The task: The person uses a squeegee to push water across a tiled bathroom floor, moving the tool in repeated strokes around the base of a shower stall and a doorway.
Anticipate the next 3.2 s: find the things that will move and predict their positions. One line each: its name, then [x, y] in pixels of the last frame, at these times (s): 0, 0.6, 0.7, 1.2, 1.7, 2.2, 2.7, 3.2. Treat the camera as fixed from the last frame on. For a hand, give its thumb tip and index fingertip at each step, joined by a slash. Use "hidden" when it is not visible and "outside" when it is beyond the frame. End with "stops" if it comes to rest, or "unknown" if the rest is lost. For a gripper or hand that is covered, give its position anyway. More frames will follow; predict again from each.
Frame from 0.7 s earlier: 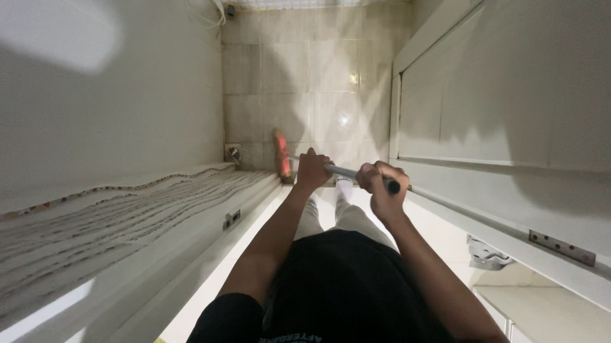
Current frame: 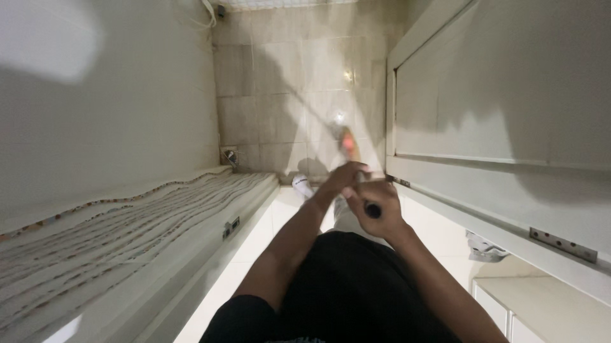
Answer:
long-handled squeegee with red head: [359, 175] [350, 173] [354, 171] [328, 179] [365, 164] [339, 152] [347, 100] [315, 68]
left hand: [368, 172]/[371, 175] [359, 170]/[351, 175] [367, 168]/[353, 174] [331, 171]/[324, 175] [364, 149]/[367, 155] [343, 144]/[333, 153] [352, 106]/[354, 100] [337, 71]/[324, 87]
right hand: [345, 191]/[357, 208] [372, 197]/[374, 202] [355, 208]/[350, 212] [349, 187]/[358, 209] [328, 211]/[352, 222] [372, 148]/[381, 174] [316, 132]/[339, 142] [322, 30]/[336, 60]

